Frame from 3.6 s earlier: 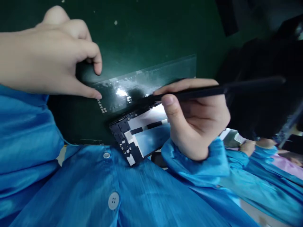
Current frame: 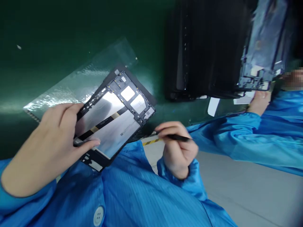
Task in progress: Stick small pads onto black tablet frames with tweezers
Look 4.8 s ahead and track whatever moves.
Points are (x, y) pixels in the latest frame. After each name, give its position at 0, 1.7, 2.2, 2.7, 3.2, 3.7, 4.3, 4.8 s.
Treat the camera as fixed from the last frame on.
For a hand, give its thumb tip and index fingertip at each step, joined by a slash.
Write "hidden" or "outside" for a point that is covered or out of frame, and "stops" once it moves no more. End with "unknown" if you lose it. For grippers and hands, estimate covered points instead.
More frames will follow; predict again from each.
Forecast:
black tweezers: (174, 137) (173, 182) outside (13, 90) (33, 93) (81, 119) (18, 95) (47, 93)
black tablet frame: hidden (84, 86) (87, 132) stops
clear plastic pad sheet: (80, 82) (80, 82) (80, 82) (78, 110) (88, 90) (84, 90) (78, 98) (84, 93)
left hand: (94, 141)/(85, 104) (58, 74)/(67, 63) (18, 105)/(13, 96) (36, 110)/(32, 103) (41, 109)/(35, 97) (16, 117)/(36, 95) (3, 110)/(35, 100) (11, 107)/(38, 97)

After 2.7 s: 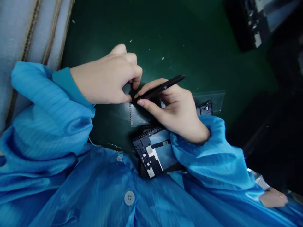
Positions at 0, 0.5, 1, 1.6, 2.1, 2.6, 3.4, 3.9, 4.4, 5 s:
black tweezers: (159, 89) (205, 117) (200, 147) (161, 95) (213, 122) (204, 146) (164, 95) (240, 126) (230, 113) (158, 102)
clear plastic pad sheet: (149, 113) (173, 106) (175, 106) (165, 108) (172, 107) (174, 106) (174, 106) (168, 105) (162, 103) (174, 105)
left hand: (129, 99)/(130, 91) (138, 102)/(128, 84) (142, 109)/(128, 81) (159, 108)/(131, 88) (160, 106)/(131, 85) (141, 106)/(128, 81) (147, 99)/(134, 79) unknown
right hand: (137, 103)/(137, 97) (166, 123)/(170, 116) (165, 141)/(171, 137) (136, 109)/(138, 102) (176, 122)/(181, 117) (169, 137)/(176, 134) (138, 113)/(141, 107) (205, 120)/(210, 117) (174, 119)/(177, 113) (135, 113)/(136, 111)

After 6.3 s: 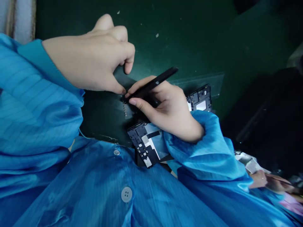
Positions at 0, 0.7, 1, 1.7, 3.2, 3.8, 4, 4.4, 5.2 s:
black tweezers: (151, 84) (267, 136) (253, 145) (247, 149) hidden hidden (193, 94) (146, 88) (155, 83)
black tablet frame: (159, 137) (189, 126) (199, 129) (171, 121) hidden hidden hidden hidden hidden
black tablet frame: hidden hidden hidden hidden hidden (183, 138) (161, 137) stops
clear plastic pad sheet: (174, 87) (170, 81) (170, 81) (170, 81) (170, 81) (170, 81) (170, 81) (179, 90) (174, 88)
left hand: (138, 98)/(117, 73) (154, 123)/(146, 87) (169, 145)/(172, 101) (153, 146)/(167, 94) outside (178, 129)/(181, 119) (128, 79)/(131, 75) (122, 93)/(122, 90) (120, 95)/(115, 91)
right hand: (129, 99)/(127, 95) (238, 130)/(238, 130) (225, 137)/(227, 137) (222, 137)/(226, 137) unknown

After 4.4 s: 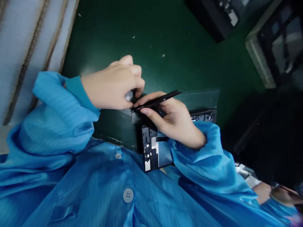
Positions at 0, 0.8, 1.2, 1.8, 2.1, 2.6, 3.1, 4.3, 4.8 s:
black tweezers: (157, 100) (167, 98) (204, 141) (192, 112) (161, 102) (203, 101) (212, 134) (250, 117) (240, 133)
clear plastic pad sheet: (182, 102) (178, 101) (177, 101) (179, 98) (179, 101) (165, 102) (177, 102) stops
left hand: (133, 102)/(132, 99) (130, 103)/(126, 99) (148, 105)/(127, 96) (156, 110)/(129, 99) (158, 107)/(127, 98) (156, 110)/(128, 97) (138, 104)/(127, 92) (145, 106)/(127, 95) unknown
right hand: (140, 111)/(137, 106) (149, 109)/(147, 108) (180, 134)/(183, 131) (158, 119)/(156, 115) (141, 111)/(137, 108) (173, 107)/(172, 108) (185, 128)/(188, 123) (218, 112)/(216, 112) (217, 123)/(216, 120)

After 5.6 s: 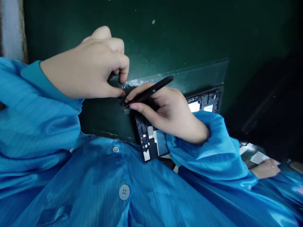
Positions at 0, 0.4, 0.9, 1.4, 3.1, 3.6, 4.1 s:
black tweezers: (149, 92) (209, 74) (261, 101) outside (251, 151) (259, 180) hidden
black tablet frame: (166, 129) (166, 129) (166, 129) (166, 129) (179, 120) (182, 122) hidden
clear plastic pad sheet: (178, 80) (167, 82) (177, 81) (187, 80) (169, 77) stops
right hand: (130, 105)/(125, 103) (176, 88)/(170, 87) (228, 94)/(224, 95) (214, 90)/(218, 82) (227, 142)/(228, 141) (228, 156)/(226, 156) (194, 158)/(206, 140)

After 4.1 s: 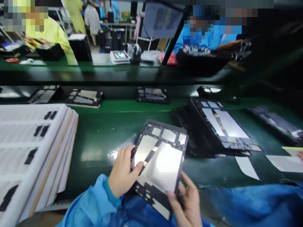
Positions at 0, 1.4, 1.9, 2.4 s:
black tablet frame: (158, 165) (17, 92) stops
black tablet frame with pale backing: (85, 97) (90, 83) (134, 87) (129, 89)
left hand: (139, 158)/(136, 145) (103, 125)/(104, 124) (105, 128)/(106, 127) (105, 128)/(106, 127)
right hand: (168, 183)/(175, 168) (102, 74)/(104, 78) (148, 82)/(149, 85) (143, 90)/(144, 93)

